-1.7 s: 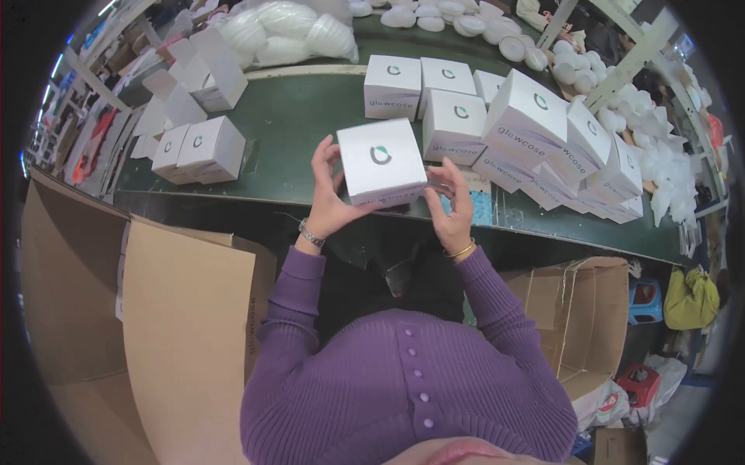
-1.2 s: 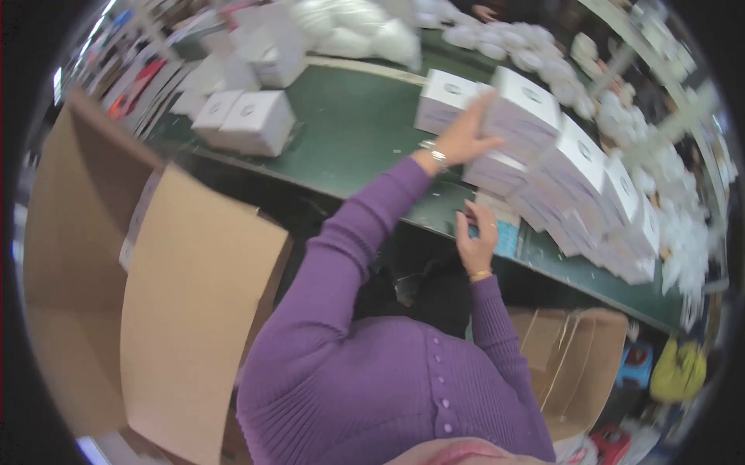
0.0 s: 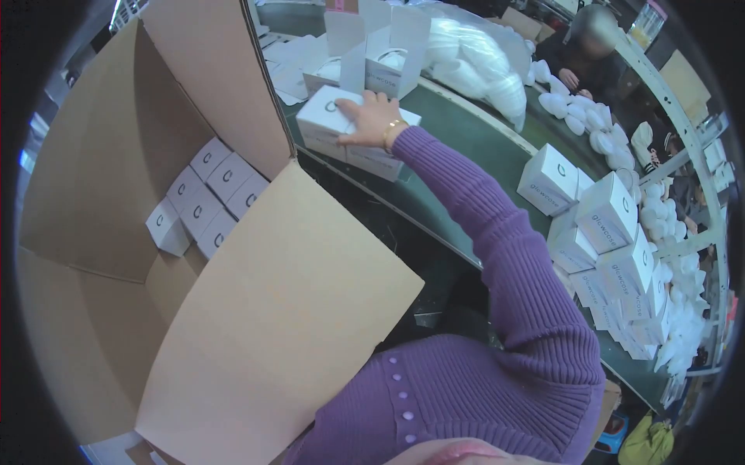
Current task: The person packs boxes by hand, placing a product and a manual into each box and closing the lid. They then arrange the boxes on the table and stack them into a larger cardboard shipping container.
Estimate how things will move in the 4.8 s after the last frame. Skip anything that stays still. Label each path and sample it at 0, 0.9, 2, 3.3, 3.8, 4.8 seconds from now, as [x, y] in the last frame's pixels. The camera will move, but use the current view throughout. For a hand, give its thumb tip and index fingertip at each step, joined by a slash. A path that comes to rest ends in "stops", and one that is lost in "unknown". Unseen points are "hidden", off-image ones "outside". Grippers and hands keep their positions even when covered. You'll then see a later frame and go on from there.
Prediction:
white glowcose box: [384, 142] hidden [522, 155] stops
white glowcose box: [327, 120] hidden [482, 125] stops
white glowcose box: [392, 67] [390, 71] [485, 245] [485, 241] [492, 244] [499, 235]
left hand: [382, 286]/[375, 279] [359, 267]/[352, 268] [451, 270]/[455, 239] [491, 243]/[485, 209] [489, 246]/[489, 221] [480, 254]/[488, 241]
right hand: [335, 139]/[342, 102] [398, 102]/[387, 82] [507, 274]/[510, 272] [520, 223]/[531, 194] [516, 272]/[517, 255] [505, 263]/[515, 251]

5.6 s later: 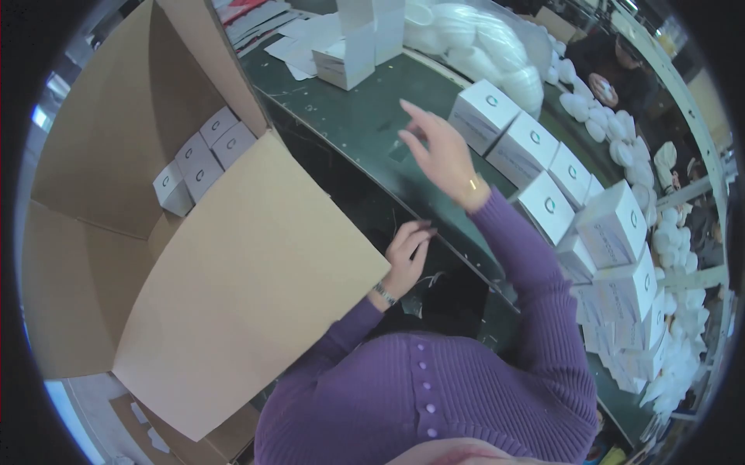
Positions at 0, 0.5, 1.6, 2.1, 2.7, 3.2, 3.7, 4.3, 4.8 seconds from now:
white glowcose box: [343, 60] [341, 59] [470, 220] [471, 217] [473, 217] [473, 216] [475, 216] [508, 180] [516, 178]
left hand: [424, 238]/[435, 231] [366, 261]/[373, 249] [438, 201]/[458, 174] [446, 177]/[461, 147] [461, 201]/[450, 145] [434, 209]/[452, 192] [447, 235]/[454, 220] [466, 182]/[480, 163] [413, 218]/[414, 199]
right hand: [413, 135]/[411, 109] [365, 47]/[356, 40] [502, 216]/[521, 194] [494, 223]/[509, 204] [542, 175]/[510, 174] [473, 233]/[489, 212] [474, 240]/[484, 226] [481, 242]/[475, 235] [382, 78]/[383, 57]

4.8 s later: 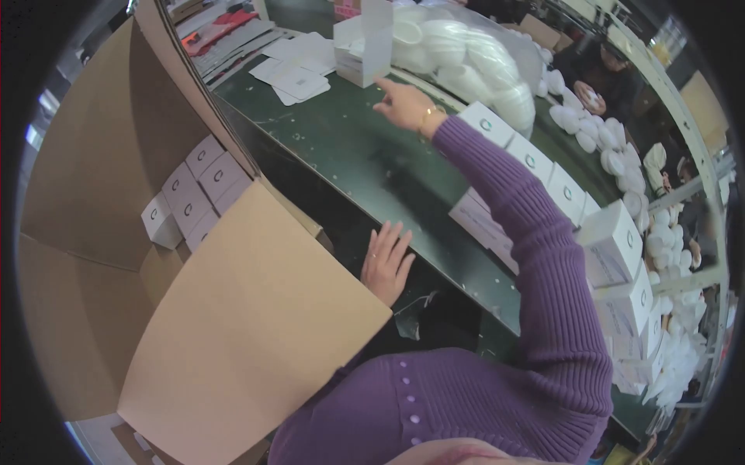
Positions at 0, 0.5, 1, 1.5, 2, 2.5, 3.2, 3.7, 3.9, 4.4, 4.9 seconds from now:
white glowcose box: [362, 55] [362, 57] [392, 162] [460, 278] [469, 285] [458, 274] [468, 273] [468, 267] [467, 266] [463, 264] [463, 261]
left hand: [410, 254]/[410, 235] [401, 257]/[407, 235] [399, 258]/[365, 229] [436, 296]/[417, 257] [451, 301]/[466, 244] [464, 279]/[446, 239] [469, 279]/[469, 267] [458, 299]/[469, 287] [458, 297]/[468, 285] [457, 301]/[466, 290] [448, 297]/[458, 279]
right hand: [372, 107]/[373, 83] [381, 52]/[375, 47] [433, 153]/[441, 160] [514, 312]/[509, 308] [511, 284]/[520, 266] [491, 290]/[485, 286] [464, 324]/[487, 281] [473, 301]/[498, 278] [479, 298]/[494, 277] [478, 303]/[486, 289] [480, 302]/[491, 287]

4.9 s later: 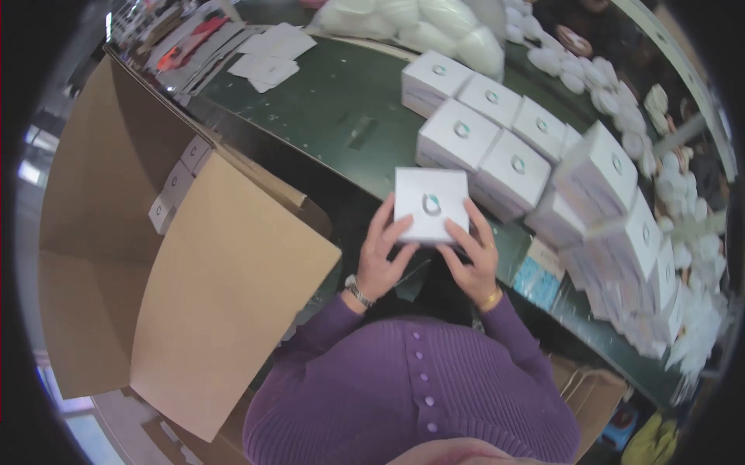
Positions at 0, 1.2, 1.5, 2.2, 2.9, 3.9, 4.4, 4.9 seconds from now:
white glowcose box: [511, 176] [511, 176] [511, 176] [511, 176] [511, 176] [495, 170] [488, 170] [484, 174]
white glowcose box: [455, 138] [455, 138] [455, 138] [455, 138] [455, 138] [450, 132] [433, 143] [425, 144]
white glowcose box: [431, 206] [443, 209] [220, 139] [169, 241] [177, 231] stops
left hand: [410, 240]/[410, 217] [441, 245]/[436, 170] [336, 234]/[139, 120] [182, 230]/[160, 253] [169, 217]/[155, 233] [443, 173]/[490, 112] [439, 191]/[484, 126] [450, 190]/[489, 136]
right hand: [444, 243]/[448, 223] [487, 226]/[474, 201] [491, 219]/[476, 199] [396, 229]/[384, 213] [453, 176]/[462, 142] [484, 202]/[508, 135] [483, 204]/[493, 135] [473, 202]/[493, 128]

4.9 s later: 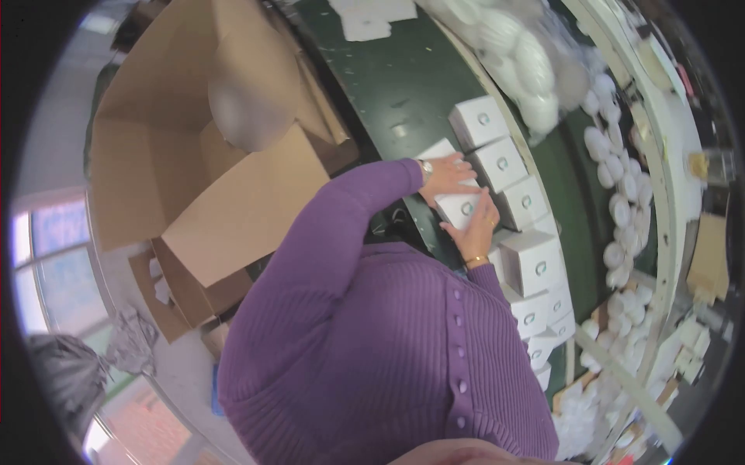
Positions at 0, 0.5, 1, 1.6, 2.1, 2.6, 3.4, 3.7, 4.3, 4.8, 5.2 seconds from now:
white glowcose box: [462, 209] [419, 221] [161, 133] [207, 136] [219, 141] [223, 145] [227, 150] [226, 152] [241, 147] [247, 148] [238, 148]
white glowcose box: [440, 166] [353, 171] [170, 184] [208, 175] [222, 177] [228, 179] [237, 178] [240, 177] [239, 169] stops
left hand: [435, 206]/[480, 190] [383, 219]/[413, 182] [177, 154]/[138, 150] [220, 150]/[190, 147] [233, 158]/[203, 154] [239, 160]/[203, 154] [242, 167]/[211, 169] [240, 168]/[213, 173] [230, 150]/[229, 159] [238, 150]/[238, 161] [206, 139]/[213, 125]
right hand: [442, 223]/[484, 189] [457, 251]/[506, 216] [309, 183]/[305, 152] [250, 148]/[254, 125] [247, 164]/[256, 136] [249, 165]/[260, 145] [251, 164]/[266, 148] [249, 163]/[264, 147] [251, 163]/[265, 148] [251, 163]/[266, 150] [255, 159]/[251, 151]

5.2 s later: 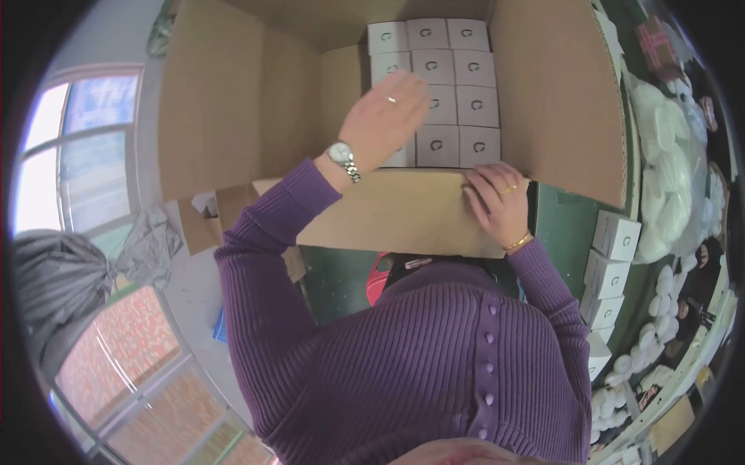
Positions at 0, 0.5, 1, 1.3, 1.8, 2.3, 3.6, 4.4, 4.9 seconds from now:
white glowcose box: [607, 276] [607, 276] [607, 276] [607, 276] [608, 264] [607, 251] [525, 281] [356, 56] [344, 80]
white glowcose box: [616, 236] [616, 236] [616, 236] [626, 238] [612, 214] [601, 202] [310, 87] [340, 47] [352, 42]
white glowcose box: [602, 312] [602, 312] [602, 312] [606, 310] [605, 293] [615, 286] hidden [372, 109] [347, 123]
left hand: [400, 110]/[423, 99] [477, 210]/[483, 208] [594, 248]/[622, 245] [603, 259]/[639, 271] [597, 247]/[632, 257] [587, 228]/[628, 230] [316, 67]/[255, 76] [351, 37]/[324, 41] [314, 56]/[320, 82]
right hand: [469, 189]/[469, 176] [567, 248]/[582, 233] [599, 312]/[635, 305] [590, 320]/[627, 303] [595, 300]/[623, 285] [588, 269]/[624, 244] [518, 357]/[597, 282] [352, 88]/[384, 34] [330, 100]/[368, 78]

